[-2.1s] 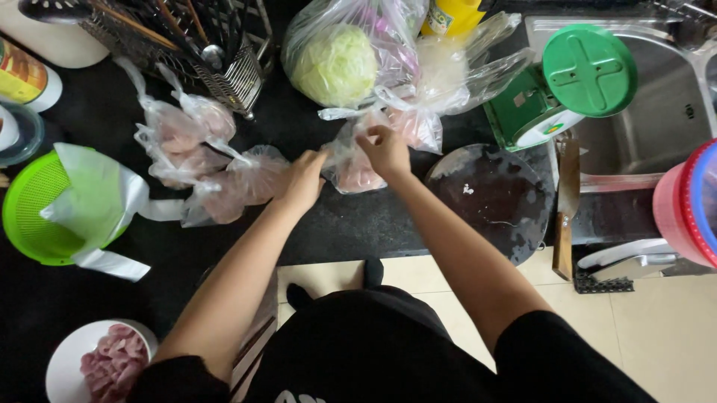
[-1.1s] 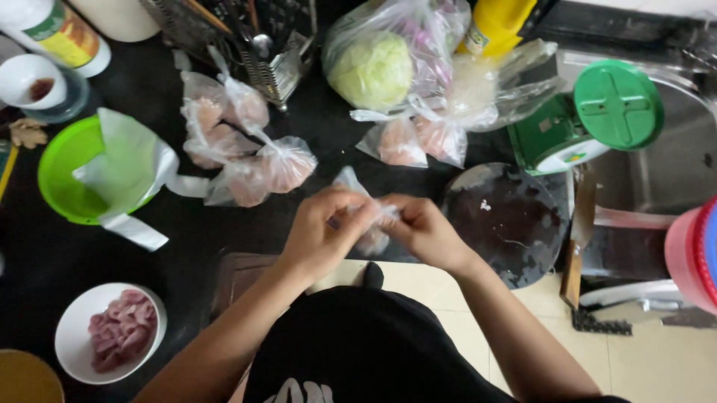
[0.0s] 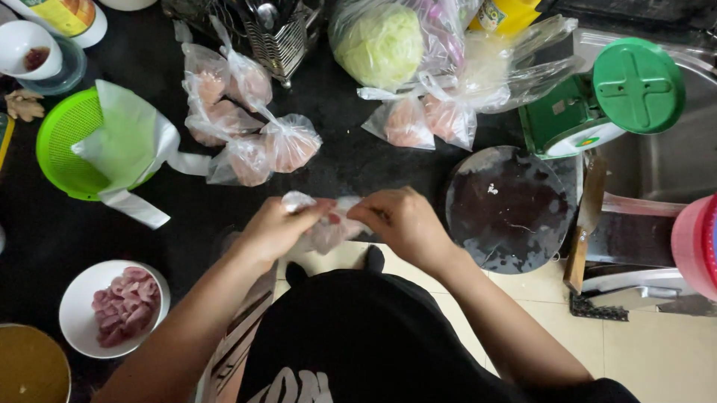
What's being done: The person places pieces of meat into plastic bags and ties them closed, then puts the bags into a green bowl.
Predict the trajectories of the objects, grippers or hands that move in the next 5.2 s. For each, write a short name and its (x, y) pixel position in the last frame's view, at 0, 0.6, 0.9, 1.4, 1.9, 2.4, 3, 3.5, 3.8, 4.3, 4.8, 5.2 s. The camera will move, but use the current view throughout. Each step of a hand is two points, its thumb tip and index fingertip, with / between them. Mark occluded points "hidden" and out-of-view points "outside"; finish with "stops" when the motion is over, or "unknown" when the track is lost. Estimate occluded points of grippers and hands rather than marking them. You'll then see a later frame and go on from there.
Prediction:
small plastic bag of meat: (330, 227) (343, 236) (333, 232) (336, 235) (328, 248) (307, 229) (220, 97) stops
small plastic bag of meat: (403, 122) (403, 122) (403, 122) (403, 122) (403, 122) (403, 122) (402, 117) (376, 140) (370, 177) (376, 175) (371, 208) (382, 192)
left hand: (326, 213)/(323, 223) (338, 240)/(338, 230) (328, 211)/(320, 205) (322, 214)/(314, 202) (311, 246)/(307, 236) (264, 195)/(265, 196) (314, 213)/(316, 193) (344, 210)/(342, 196) (354, 196)/(349, 171) (357, 188)/(357, 192) (341, 197)/(366, 185) (349, 199)/(354, 189)
right hand: (353, 219)/(355, 209) (346, 229)/(337, 195) (340, 230)/(333, 196) (341, 220)/(333, 214) (335, 254)/(334, 244) (360, 235)/(360, 228) (399, 137)/(403, 128) (387, 149)/(389, 142) (376, 180)/(384, 173) (372, 146)/(378, 155) (372, 206)/(372, 197) (379, 200)/(379, 190)

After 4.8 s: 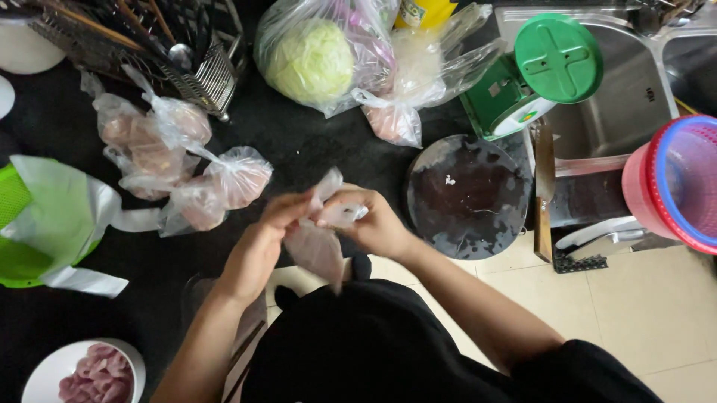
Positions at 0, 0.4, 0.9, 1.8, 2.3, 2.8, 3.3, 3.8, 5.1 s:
small plastic bag of meat: (317, 241) (328, 218) (327, 260) (312, 258) (288, 254) (272, 242) (193, 144) stops
small plastic bag of meat: (393, 121) (393, 121) (393, 121) (393, 121) (393, 121) (393, 121) (390, 120) (368, 129) (336, 221)
left hand: (289, 232)/(312, 214) (303, 227)/(307, 215) (310, 246)/(315, 249) (296, 251)/(282, 251) (267, 282)/(271, 269) (217, 242)/(219, 235) (246, 192)/(228, 167) (325, 236)/(324, 221) (333, 232)/(324, 200)
right hand: (322, 234)/(320, 225) (329, 226)/(325, 216) (318, 242)/(318, 228) (313, 274)/(291, 242) (298, 270)/(296, 266) (312, 243)/(313, 235) (385, 139)/(406, 116) (370, 127)/(368, 120) (335, 200)/(344, 183)

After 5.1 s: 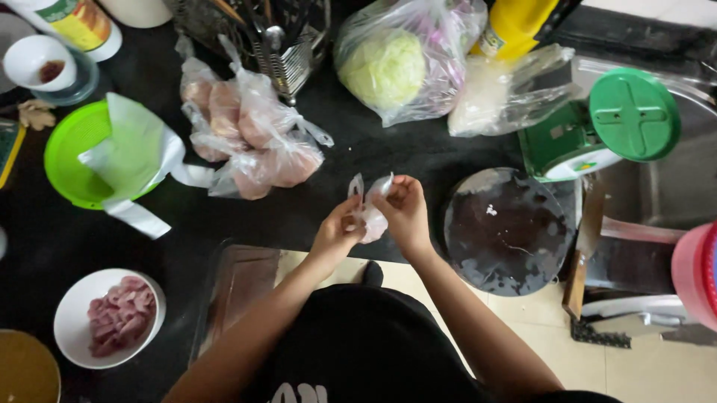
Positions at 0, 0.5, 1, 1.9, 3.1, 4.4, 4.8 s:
small plastic bag of meat: (371, 219) (346, 227) (340, 217) (336, 240) (373, 158) stops
empty white plastic bag: (134, 154) (134, 154) (134, 154) (134, 154) (127, 151) (286, 213) (268, 248)
left hand: (365, 230)/(363, 197) (339, 211)/(339, 211) (334, 235)/(324, 228) (334, 224)/(336, 215) (155, 183)/(148, 188) (274, 222)/(268, 212) (262, 232)/(277, 224)
right hand: (375, 199)/(388, 185) (352, 219)/(354, 206) (353, 230)/(364, 231) (351, 224)/(338, 213) (343, 203)/(343, 192) (308, 210)/(307, 191) (293, 251)/(275, 241)

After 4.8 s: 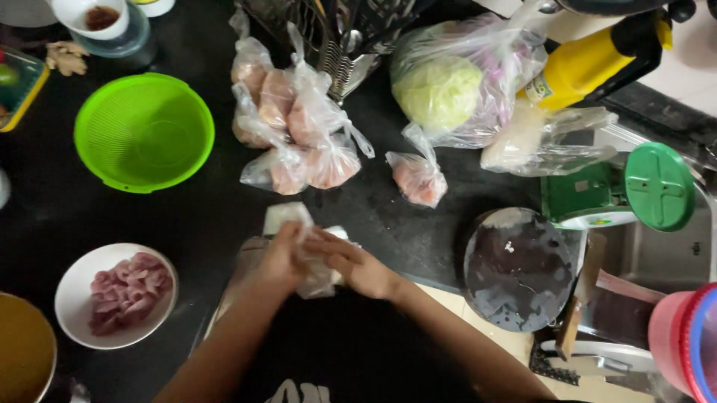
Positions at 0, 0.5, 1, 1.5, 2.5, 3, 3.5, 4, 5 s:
small plastic bag of meat: (277, 98) (277, 98) (277, 98) (277, 98) (277, 98) (277, 98) (277, 98) (278, 102) (244, 175)
small plastic bag of meat: (314, 118) (314, 118) (314, 118) (314, 118) (314, 118) (314, 118) (314, 118) (312, 125) (292, 213)
small plastic bag of meat: (418, 178) (401, 176) (340, 204) (319, 203) (331, 232) (286, 220) (286, 218) (286, 218) hidden
small plastic bag of meat: (282, 169) (282, 169) (282, 169) (270, 175) (267, 205) (249, 209) (240, 213) (240, 213) hidden
small plastic bag of meat: (332, 161) (332, 161) (320, 176) (319, 165) (310, 202) (280, 189) (269, 188) (269, 188) hidden
empty white plastic bag: (305, 252) (192, 221) (214, 208) (237, 233) (289, 287) (276, 286) (271, 290) (270, 294) (273, 287)
green plastic colander bowl: (145, 133) (145, 133) (143, 138) (159, 151) (282, 203) (272, 202) (263, 207) (264, 208) (255, 209)
left hand: (294, 232)/(310, 227) (147, 190)/(187, 190) (175, 181)/(194, 178) (196, 193)/(221, 197) (258, 240)/(266, 248) (258, 240)/(262, 248) (243, 247)/(252, 247) (242, 248)/(251, 247) (238, 243)/(249, 238)
right hand: (332, 260)/(313, 246) (404, 175)/(413, 155) (311, 167)/(334, 135) (269, 178)/(306, 155) (286, 179)/(298, 170) (291, 234)/(278, 214) (308, 107)/(330, 80) (288, 81)/(305, 72) (246, 164)/(267, 168)

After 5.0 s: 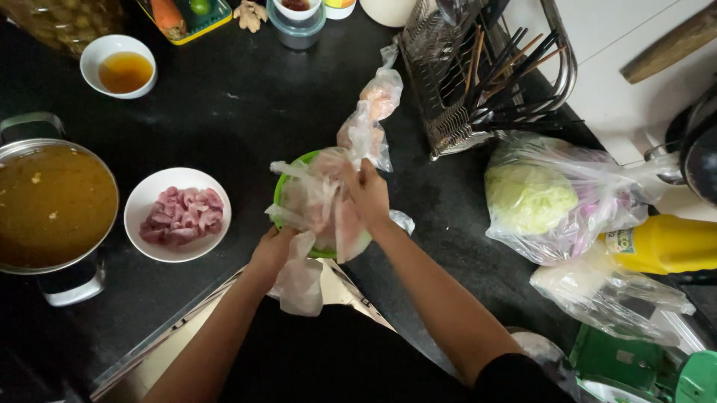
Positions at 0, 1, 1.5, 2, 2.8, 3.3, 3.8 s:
small plastic bag of meat: (332, 174) (310, 158) (310, 158) hidden hidden hidden hidden
small plastic bag of meat: (351, 227) (339, 211) (339, 211) hidden hidden hidden hidden
small plastic bag of meat: (382, 94) (377, 70) (359, 80) (307, 168) (411, 259) outside outside
small plastic bag of meat: (363, 140) (348, 91) (359, 108) (291, 193) (380, 264) outside outside
empty white plastic bag: (298, 281) (290, 279) (290, 274) (288, 279) (285, 305) (334, 386) outside
green plastic colander bowl: (322, 206) (311, 197) (313, 193) (309, 201) (367, 266) (426, 387) outside
left hand: (291, 226)/(299, 227) (281, 227)/(288, 228) (278, 219)/(290, 222) (286, 235)/(289, 236) (323, 261)/(313, 266) (389, 359)/(381, 363) outside
right hand: (343, 167)/(355, 179) (365, 67)/(373, 67) (373, 66)/(377, 80) (329, 182)/(333, 172) (391, 273)/(408, 279) outside outside

